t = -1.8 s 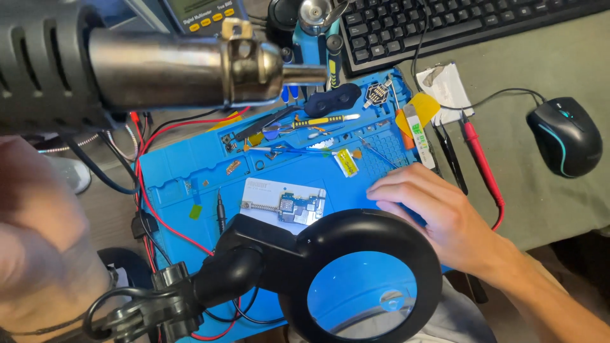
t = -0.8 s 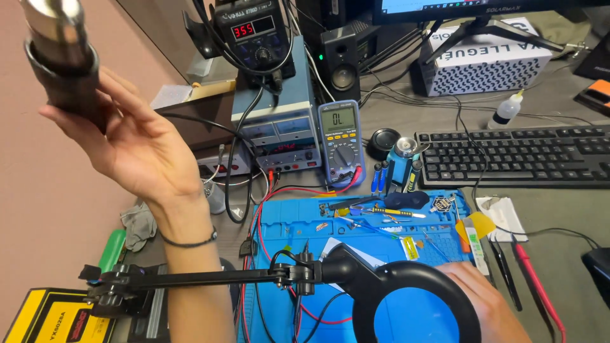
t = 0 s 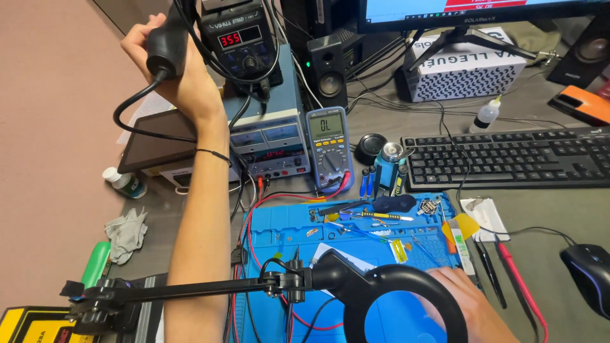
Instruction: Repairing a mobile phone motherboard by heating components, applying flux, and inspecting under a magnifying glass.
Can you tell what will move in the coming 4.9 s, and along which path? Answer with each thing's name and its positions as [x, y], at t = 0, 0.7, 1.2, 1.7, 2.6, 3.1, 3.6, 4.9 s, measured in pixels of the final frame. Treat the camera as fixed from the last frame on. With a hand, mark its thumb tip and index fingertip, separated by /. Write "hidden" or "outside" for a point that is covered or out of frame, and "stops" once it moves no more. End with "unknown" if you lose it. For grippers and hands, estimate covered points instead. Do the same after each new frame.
black hot air gun: [172, 40] [175, 45] [190, 59] [190, 59] hidden hidden hidden hidden
black magnifying lamp: [393, 310] [393, 310] [393, 310] [393, 310] [390, 310] [371, 334] [376, 335] [380, 305]
metal holder with phone motherboard: [345, 259] [345, 259] [345, 259] [340, 260] [347, 274] [341, 276] [344, 272] [350, 282]
left hand: [184, 26]/[160, 34] [185, 48]/[160, 37] [233, 127]/[216, 110] [327, 250]/[308, 259] [299, 269]/[340, 247] [325, 291]/[341, 253] [328, 294]/[343, 259] [352, 293]/[352, 255]
right hand: [416, 307]/[409, 278] [410, 323]/[401, 290] [413, 315]/[404, 287] [415, 323]/[408, 288] [448, 330]/[427, 329] outside outside [384, 285]/[390, 271]

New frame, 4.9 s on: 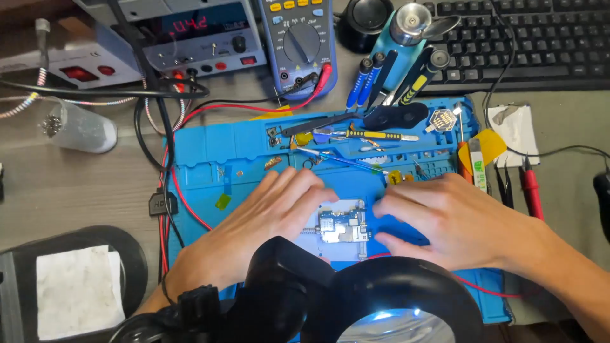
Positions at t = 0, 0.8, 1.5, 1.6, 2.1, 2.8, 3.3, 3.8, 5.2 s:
metal holder with phone motherboard: [329, 229] [333, 231] [340, 228] [341, 228] [340, 228] [336, 227] [338, 221] [340, 219] [327, 224]
left hand: [338, 267]/[336, 205] [331, 260]/[329, 200] [336, 259]/[321, 219] [336, 259]/[320, 220] [335, 258]/[319, 225] [318, 241]/[315, 236] [334, 234]/[316, 243] [344, 250]/[329, 249] [330, 239]/[308, 196]
right hand: [378, 239]/[387, 219] [364, 247]/[372, 219] [371, 248]/[376, 218] [372, 250]/[376, 218] [374, 245]/[382, 217] [371, 237]/[374, 225] [365, 240]/[372, 233] [367, 244]/[375, 237] [392, 257]/[407, 227]

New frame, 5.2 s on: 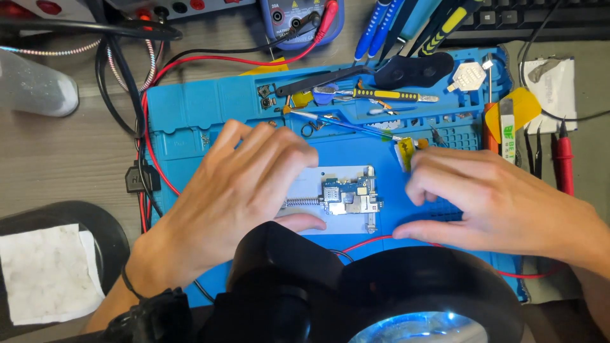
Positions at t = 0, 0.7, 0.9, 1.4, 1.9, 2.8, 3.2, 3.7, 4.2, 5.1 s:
metal holder with phone motherboard: [329, 200] [334, 199] [328, 200] [330, 200] [331, 199] [360, 214] [347, 194] [342, 192] stops
left hand: [335, 221]/[309, 170] [344, 219]/[323, 175] [339, 217]/[326, 175] [337, 212]/[326, 176] [346, 211]/[320, 178] [351, 225]/[351, 196] [358, 223]/[348, 196] [363, 215]/[343, 211] [354, 210]/[346, 219] [352, 205]/[343, 226]
right hand: [403, 239]/[423, 205] [375, 235]/[381, 226] [374, 235]/[376, 232] [379, 253]/[378, 152] [362, 246]/[368, 158] [384, 254]/[401, 177] [375, 237]/[396, 161] [372, 234]/[397, 162] [369, 227]/[399, 164] [367, 224]/[397, 164]

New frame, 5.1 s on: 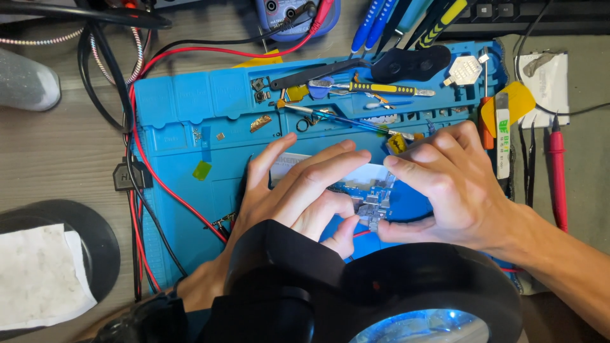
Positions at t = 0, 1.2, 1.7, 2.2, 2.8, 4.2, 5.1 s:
left hand: [351, 204]/[342, 226] [347, 202]/[345, 217] [348, 203]/[346, 214] [353, 203]/[345, 220] [348, 203]/[339, 222] [343, 199]/[336, 222] [345, 206]/[332, 223]

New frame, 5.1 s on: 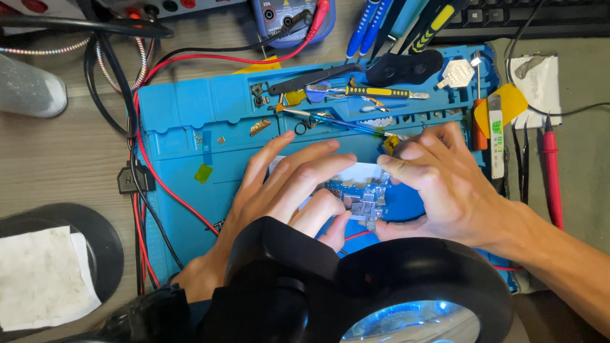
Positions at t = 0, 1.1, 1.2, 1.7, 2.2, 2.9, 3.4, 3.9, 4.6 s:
metal holder with phone motherboard: [337, 190] [349, 203] [347, 204] [349, 207] [350, 211] [345, 213] [340, 211] stops
left hand: [342, 202]/[329, 218] [338, 191]/[351, 168] [329, 185]/[350, 167] [334, 187]/[352, 173] [325, 196]/[352, 180] [317, 182]/[347, 172] [325, 183]/[346, 171] [325, 213]/[344, 168] [326, 197]/[352, 172]
right hand: [366, 226]/[385, 162] [385, 244]/[401, 155] [384, 239]/[404, 158] [385, 241]/[398, 169] [387, 246]/[398, 176] [390, 254]/[398, 167] [387, 260]/[393, 167] [380, 266]/[385, 171] [384, 275]/[386, 174]

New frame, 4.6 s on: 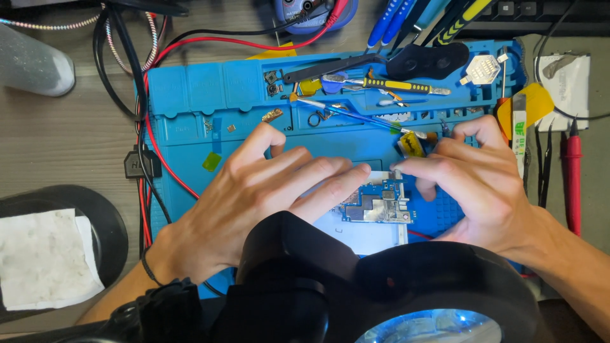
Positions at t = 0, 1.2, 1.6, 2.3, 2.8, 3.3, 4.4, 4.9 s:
left hand: [340, 191]/[370, 167] [351, 193]/[378, 177] [346, 191]/[367, 172] [346, 201]/[369, 178] [342, 203]/[363, 176] [341, 199]/[363, 178] [335, 183]/[372, 168] [353, 208]/[374, 181]
right hand: [396, 274]/[402, 171] [409, 247]/[421, 171] [398, 264]/[409, 167] [397, 274]/[401, 174] [397, 268]/[400, 171] [397, 273]/[400, 173] [396, 255]/[409, 162] [386, 237]/[419, 167]

